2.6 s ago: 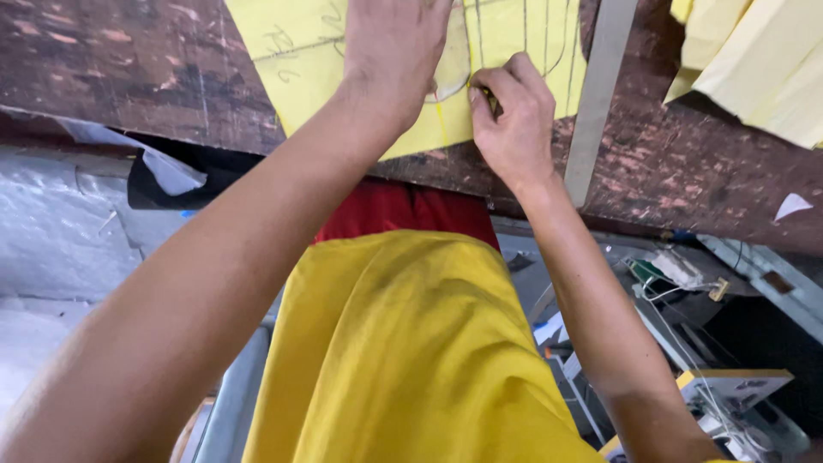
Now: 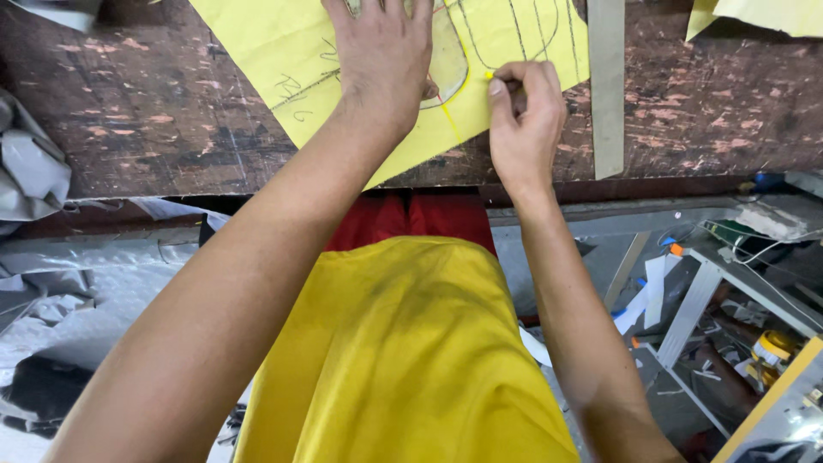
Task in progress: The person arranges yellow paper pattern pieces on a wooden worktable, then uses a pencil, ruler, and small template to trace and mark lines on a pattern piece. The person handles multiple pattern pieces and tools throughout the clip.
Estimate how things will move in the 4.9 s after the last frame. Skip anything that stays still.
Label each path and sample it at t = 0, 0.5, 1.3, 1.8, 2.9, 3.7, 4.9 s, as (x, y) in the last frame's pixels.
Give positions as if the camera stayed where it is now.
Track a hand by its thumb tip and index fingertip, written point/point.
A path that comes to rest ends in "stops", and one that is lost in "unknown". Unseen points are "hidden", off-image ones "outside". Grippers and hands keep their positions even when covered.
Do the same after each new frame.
small yellow marking crayon: (490, 76) hidden hidden outside outside hidden hidden
right hand: (496, 79)/(499, 72) (455, 83)/(464, 45) (460, 91)/(458, 51) outside outside outside outside

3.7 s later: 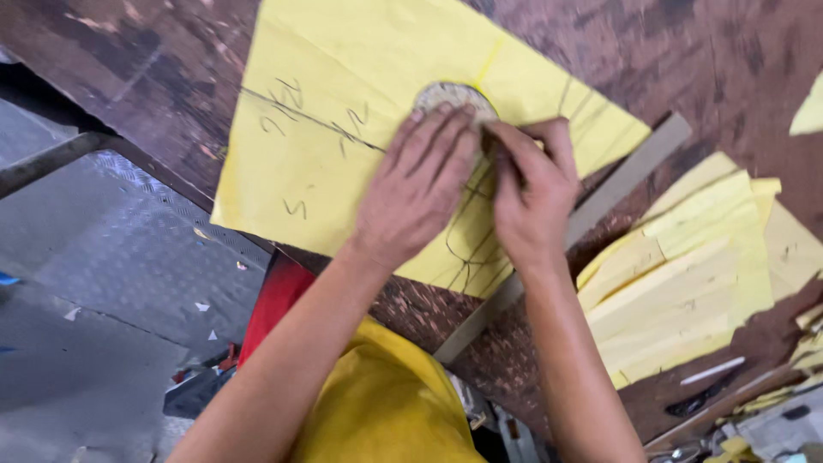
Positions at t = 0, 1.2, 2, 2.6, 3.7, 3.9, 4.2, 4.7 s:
small yellow marking crayon: hidden hidden (456, 71) (440, 68) (433, 87) (430, 82) (498, 8) (487, 90)
left hand: (464, 170)/(470, 120) (461, 196)/(457, 123) (464, 190)/(449, 115) (466, 186)/(451, 124) (471, 185)/(459, 134) (473, 186)/(463, 139) (475, 175)/(466, 111) (476, 180)/(469, 114)
right hand: (501, 143)/(501, 121) (480, 156)/(489, 117) (473, 73)/(468, 61) (459, 66)/(451, 57) (451, 83)/(449, 75) (445, 81)/(439, 72) (503, 20)/(505, 6) (463, 210)/(501, 176)

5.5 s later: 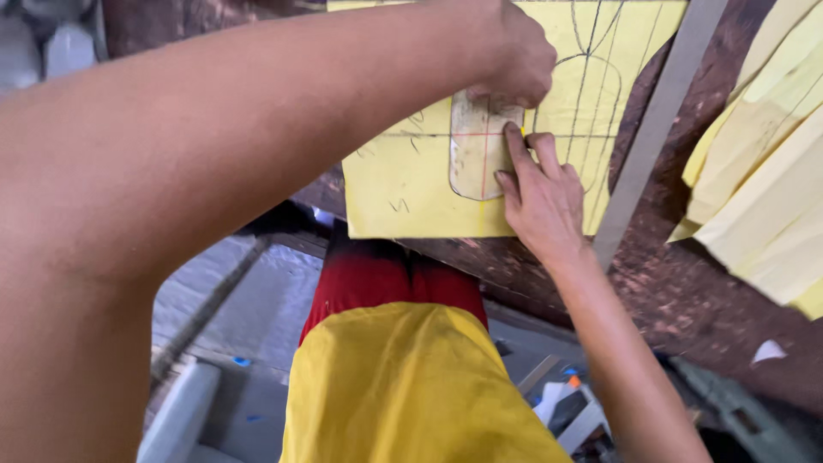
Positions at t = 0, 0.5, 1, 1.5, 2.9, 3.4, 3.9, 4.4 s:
small yellow marking crayon: (525, 132) (523, 141) (455, 122) (452, 139) hidden hidden (505, 198) (509, 199)
left hand: (479, 95)/(487, 98) (483, 112)/(495, 99) (415, 139)/(429, 121) (388, 148)/(403, 130) (470, 158)/(475, 143) (453, 150)/(466, 147) (448, 115)/(470, 159) (457, 121)/(480, 160)
right hand: (499, 180)/(511, 130) (505, 175)/(512, 138) (459, 135)/(462, 126) (457, 146)/(461, 137) (473, 179)/(483, 164) (493, 204)/(515, 194) (460, 200)/(503, 193) (465, 200)/(505, 194)

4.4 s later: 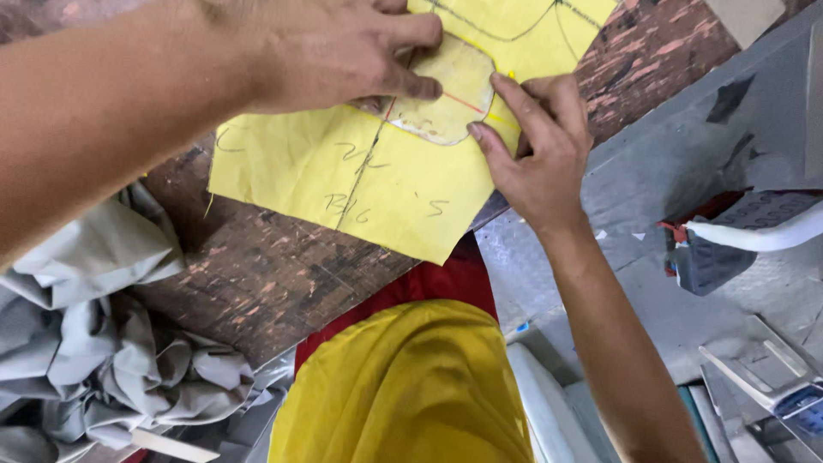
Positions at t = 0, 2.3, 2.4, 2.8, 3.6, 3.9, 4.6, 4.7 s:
small yellow marking crayon: (512, 76) (427, 131) (432, 126) (410, 127) (458, 147) (459, 142) (461, 143) (451, 133)
left hand: (372, 106)/(436, 93) (390, 86)/(475, 112) (390, 88)/(473, 115) (389, 89)/(470, 116) (390, 95)/(468, 123) (395, 93)/(470, 120) stops
right hand: (475, 132)/(499, 82) (430, 137)/(435, 132) (435, 137)/(441, 132) (415, 137)/(421, 128) (448, 142)/(457, 137) (452, 134)/(459, 129) (455, 139)/(462, 137) (451, 140)/(458, 139)

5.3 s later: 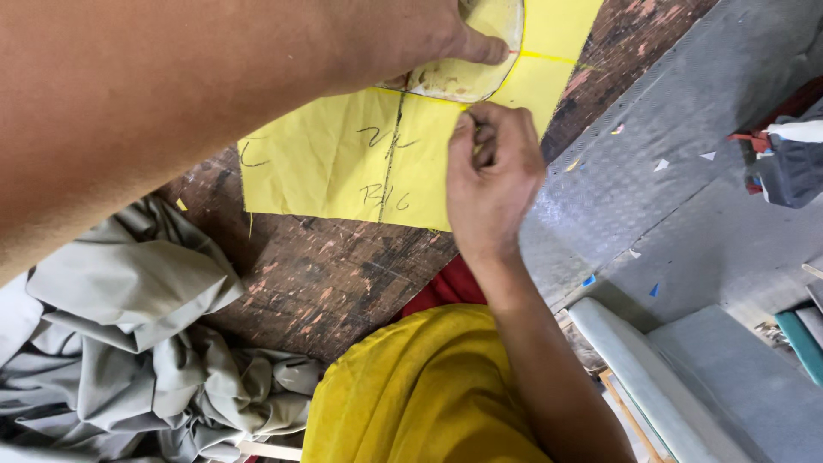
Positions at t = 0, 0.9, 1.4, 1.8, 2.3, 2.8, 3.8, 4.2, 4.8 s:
small yellow marking crayon: (464, 108) (608, 16) (562, 26) hidden hidden hidden outside (598, 86) (595, 79)
small white triangular template: hidden hidden hidden outside outside outside outside (518, 39) (543, 13)
left hand: (429, 70)/(514, 78) (443, 71)/(525, 69) (453, 65)/(520, 41) (528, 57)/(559, 8) outside unknown
right hand: (463, 119)/(469, 114) (594, 54)/(597, 26) (534, 76)/(547, 33) (613, 5)/outside outside unknown

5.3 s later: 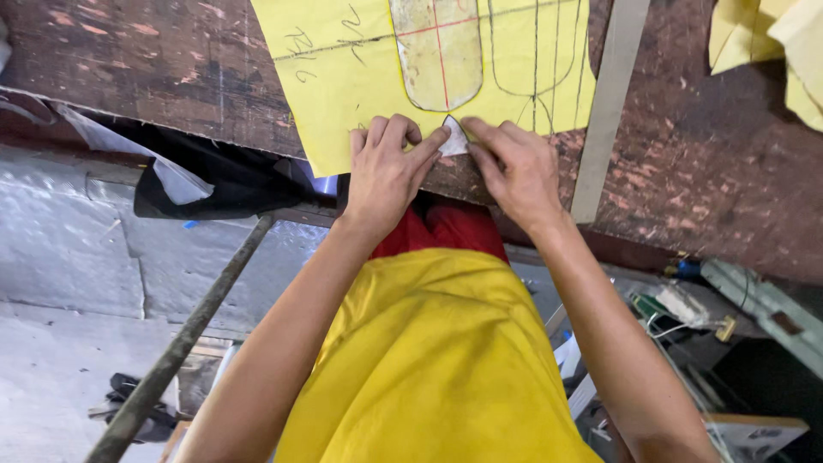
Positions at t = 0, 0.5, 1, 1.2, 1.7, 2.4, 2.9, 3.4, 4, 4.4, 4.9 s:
small yellow marking crayon: hidden hidden hidden hidden hidden (448, 104) (450, 100) (448, 98) (468, 117) (478, 138) hidden
small white triangular template: (453, 138) (453, 125) (451, 128) (452, 125) (455, 129) (471, 112) (473, 108) (474, 104) (473, 104) (472, 108) (472, 114)
left hand: (438, 154)/(448, 126) (439, 150)/(447, 125) (441, 150)/(449, 123) (436, 151)/(451, 121) (451, 164)/(450, 125) (458, 162)/(449, 125) (461, 158)/(453, 123) (461, 157)/(454, 126) (463, 155)/(454, 125) (464, 156)/(456, 122) (470, 164)/(462, 126)
right hand: (475, 142)/(471, 119) (472, 145)/(465, 127) (473, 143)/(465, 125) (474, 141)/(466, 125) (483, 125)/(485, 117) (458, 104)/(454, 94) (458, 98)/(455, 90) (457, 97)/(452, 88) (478, 118)/(473, 111) (489, 141)/(483, 134) (500, 135)/(492, 122)

